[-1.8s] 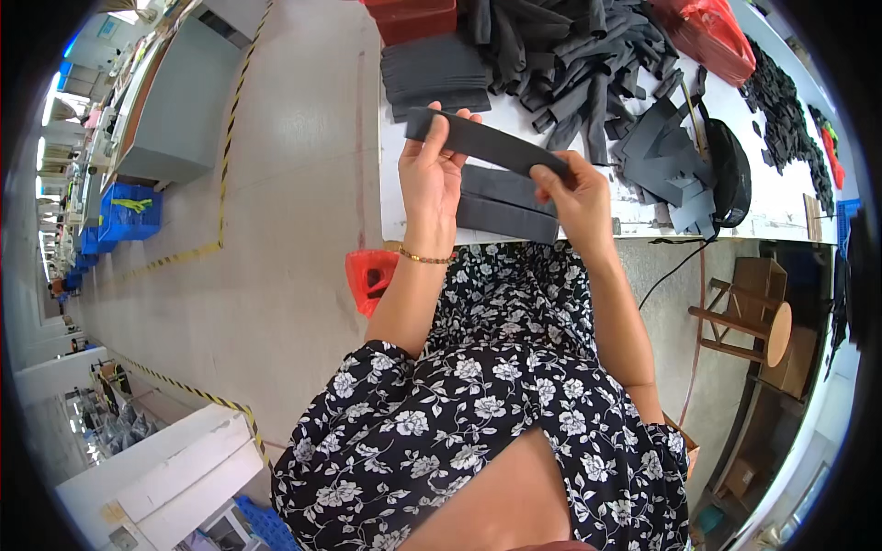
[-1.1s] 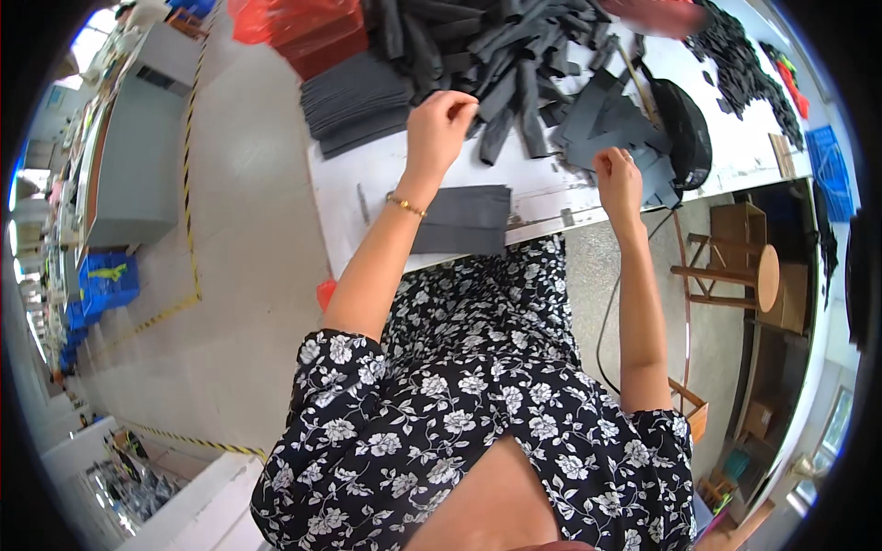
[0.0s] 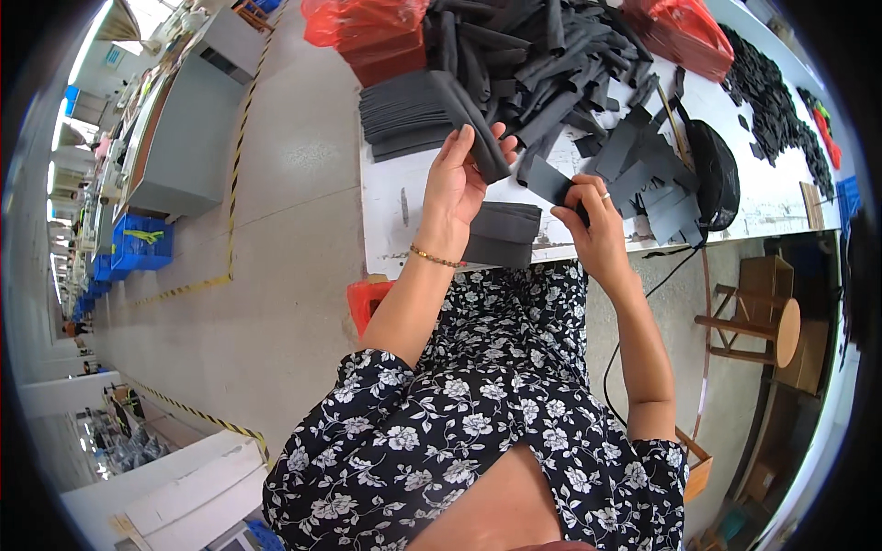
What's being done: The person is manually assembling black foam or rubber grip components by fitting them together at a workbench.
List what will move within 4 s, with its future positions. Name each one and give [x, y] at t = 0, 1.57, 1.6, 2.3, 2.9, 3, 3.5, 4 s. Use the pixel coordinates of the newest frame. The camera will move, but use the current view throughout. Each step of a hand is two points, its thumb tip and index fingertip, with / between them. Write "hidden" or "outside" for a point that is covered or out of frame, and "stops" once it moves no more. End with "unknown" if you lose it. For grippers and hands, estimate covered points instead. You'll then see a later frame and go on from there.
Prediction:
black fabric sleeve: [471, 127] [426, 152] [435, 157] [428, 161] [435, 168] [428, 168] [438, 175] [454, 178]
flat black insert strip: [557, 186] [528, 201] [526, 207] [517, 189] hidden hidden hidden hidden
left hand: [465, 125]/[482, 127] [476, 151]/[499, 141] [482, 153]/[505, 146] [449, 146]/[475, 130] [459, 153]/[491, 138] [454, 149]/[488, 133] [389, 165]/[411, 135] [376, 160]/[391, 153]
right hand: [555, 208]/[573, 193] [523, 218]/[527, 187] [516, 216]/[518, 187] [526, 203]/[525, 192] [512, 202]/[516, 192] [498, 199]/[510, 186] [518, 184]/[525, 177] [523, 171]/[524, 172]

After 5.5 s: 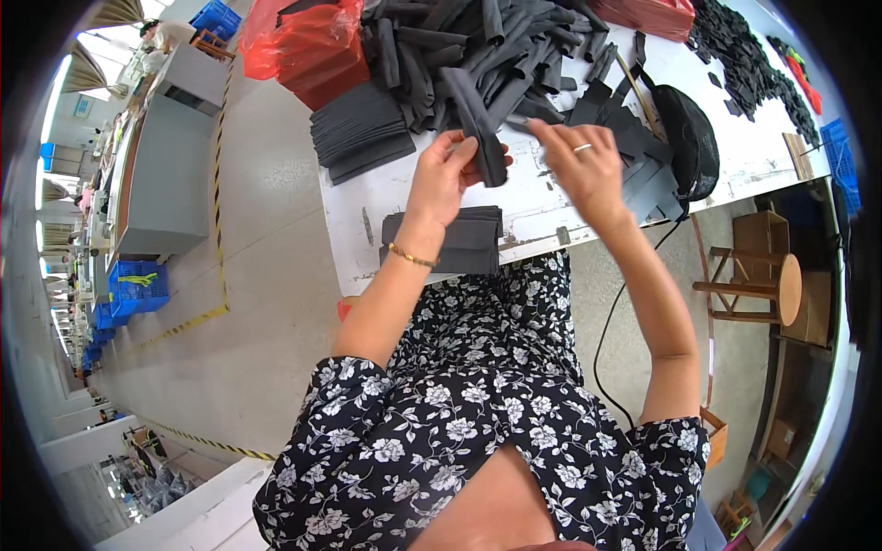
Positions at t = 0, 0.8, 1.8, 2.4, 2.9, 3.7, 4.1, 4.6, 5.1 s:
black fabric sleeve: [477, 124] [411, 141] [414, 167] [405, 171] [387, 167] [388, 163] [356, 188] [359, 178] [379, 172]
flat black insert strip: [531, 127] [516, 229] [438, 164] [445, 167] [452, 167] [484, 177] [442, 207] [441, 212] [460, 203]
left hand: [471, 141]/[478, 139] [392, 156]/[408, 156] [423, 190]/[428, 171] [421, 187]/[421, 174] [397, 175]/[400, 164] [387, 167]/[388, 147] [390, 176]/[391, 145] [379, 173]/[402, 156] [401, 166]/[429, 152]
right hand: [550, 157]/[535, 126] [509, 202]/[483, 196] [460, 173]/[447, 148] [455, 196]/[451, 168] [465, 191]/[461, 166] [464, 189]/[445, 172] [431, 216]/[416, 173] [453, 228]/[444, 202] [465, 216]/[462, 209]

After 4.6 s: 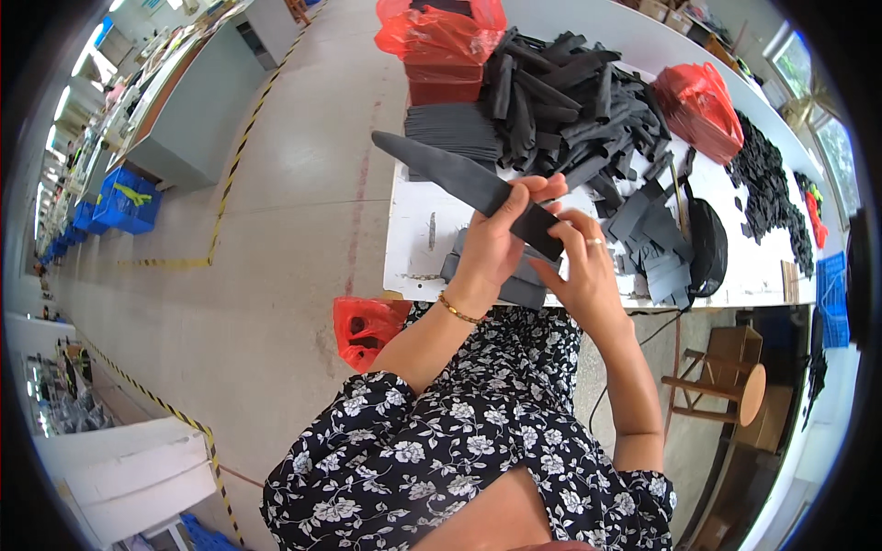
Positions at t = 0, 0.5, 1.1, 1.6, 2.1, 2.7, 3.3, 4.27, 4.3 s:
black fabric sleeve: [469, 183] [486, 187] [483, 203] [485, 212] [482, 207] [501, 219] [508, 252] [533, 267] [533, 267]
flat black insert strip: [547, 241] [567, 240] hidden hidden hidden hidden hidden hidden hidden
left hand: [519, 187]/[542, 183] [535, 190]/[559, 189] [508, 192]/[533, 186] [520, 204]/[544, 200] [511, 195]/[539, 183] [445, 189]/[460, 181] [466, 220]/[463, 215] [574, 191]/[564, 180] [575, 190]/[564, 180]
right hand: [547, 259]/[558, 234] [558, 252]/[566, 245] [553, 258]/[560, 251] [551, 258]/[558, 254] [540, 241]/[548, 240] [560, 240]/[570, 241] [562, 253]/[563, 257] [618, 218]/[628, 218] [619, 219]/[626, 220]

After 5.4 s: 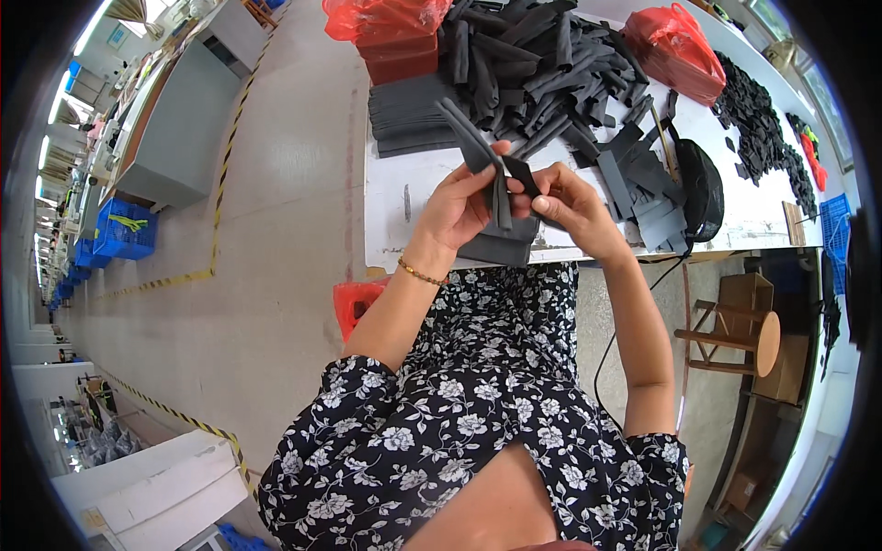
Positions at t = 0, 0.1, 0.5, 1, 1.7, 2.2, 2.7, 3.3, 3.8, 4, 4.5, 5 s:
black fabric sleeve: [481, 157] [473, 156] [462, 157] [467, 155] [444, 152] [448, 154] [447, 161] [448, 170] [446, 154] [452, 150] [464, 192] [467, 246]
flat black insert strip: [528, 183] [550, 179] [555, 198] [573, 195] [532, 213] [531, 207] hidden hidden hidden hidden hidden hidden
left hand: [487, 168]/[504, 149] [478, 157]/[491, 139] [485, 155]/[483, 147] [500, 162]/[484, 143] [510, 163]/[535, 167] [508, 162]/[534, 164] [489, 150]/[515, 145] [492, 160]/[516, 154] [452, 136]/[482, 125] [457, 138]/[492, 128] [412, 161]/[426, 156] [440, 230]/[427, 228]
right hand: [536, 196]/[544, 194] [547, 196]/[557, 188] [553, 217]/[555, 184] [554, 200]/[543, 177] [526, 221]/[531, 195] [534, 219]/[536, 204] [552, 206]/[550, 195] [542, 210]/[537, 198] [560, 186]/[559, 188] [548, 180]/[544, 172] [532, 202]/[529, 199] [515, 251]/[528, 249]

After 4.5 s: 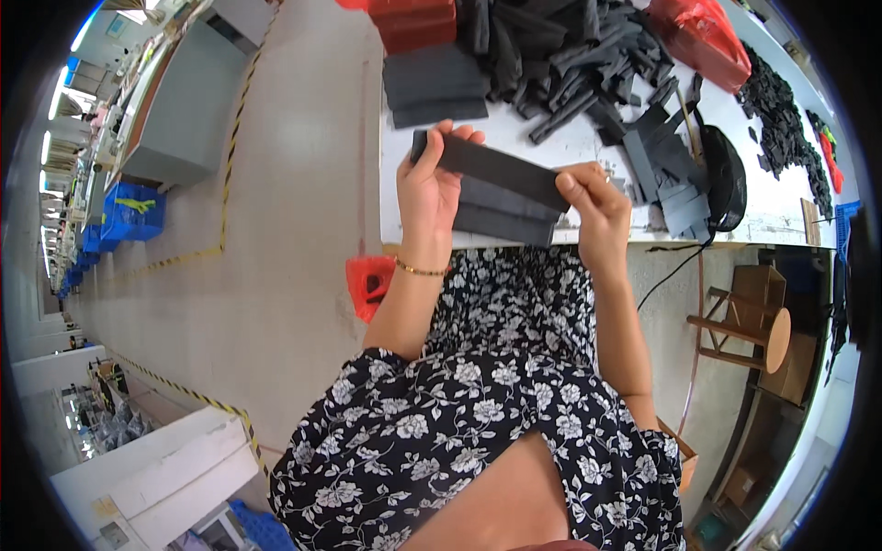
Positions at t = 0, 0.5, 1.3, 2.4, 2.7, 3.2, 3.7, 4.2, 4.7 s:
black fabric sleeve: [492, 167] [489, 222] [520, 229] stops
black fabric sleeve: [562, 117] [562, 117] [558, 119] [491, 108] [478, 118] [489, 124] [451, 120] [466, 126] [479, 130]
flat black insert strip: hidden hidden [628, 157] [608, 161] [581, 180] [598, 163] [553, 180] [566, 183] hidden
left hand: [432, 132]/[447, 126] [460, 204]/[446, 202] [545, 126]/[536, 128] [499, 118]/[504, 114] [495, 113]/[502, 113] [510, 123]/[514, 119] [521, 124]/[530, 101] [506, 119]/[534, 118] [491, 103]/[517, 95]
right hand: [560, 180]/[557, 176] [537, 228]/[551, 226] [627, 181]/[629, 175] [594, 180]/[608, 154] [583, 199]/[584, 164] [592, 171]/[583, 153] [553, 196]/[563, 152] [556, 196]/[563, 177] [564, 193]/[567, 178]

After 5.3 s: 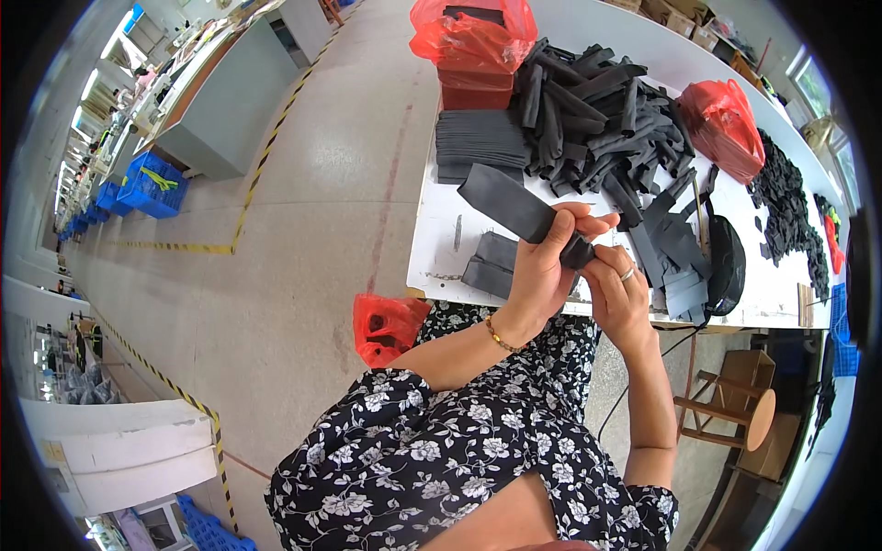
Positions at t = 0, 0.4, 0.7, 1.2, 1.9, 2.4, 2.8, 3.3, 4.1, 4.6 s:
black fabric sleeve: [524, 214] [517, 205] [523, 203] [528, 229] [547, 259] stops
black fabric sleeve: hidden hidden hidden hidden hidden [543, 124] [564, 141] [607, 198] [598, 189] [565, 189]
flat black insert strip: hidden hidden hidden hidden hidden [637, 242] [662, 227] [638, 216] [652, 273] [622, 262]
left hand: [562, 213]/[584, 210] [550, 199]/[574, 192] [540, 189]/[569, 175] [469, 187]/[480, 182] [529, 173]/[524, 171] [542, 126]/[536, 126] [553, 133]/[554, 137] [584, 204]/[581, 196] [597, 197]/[600, 198] [565, 195]/[576, 191]
right hand: [588, 272]/[592, 263] [569, 260]/[582, 245] [594, 242]/[597, 237] [584, 243]/[588, 238] [616, 255]/[623, 249] [626, 263]/[629, 257] [648, 249]/[653, 241] [638, 230]/[642, 224] [632, 289]/[650, 280] [605, 266]/[615, 244]

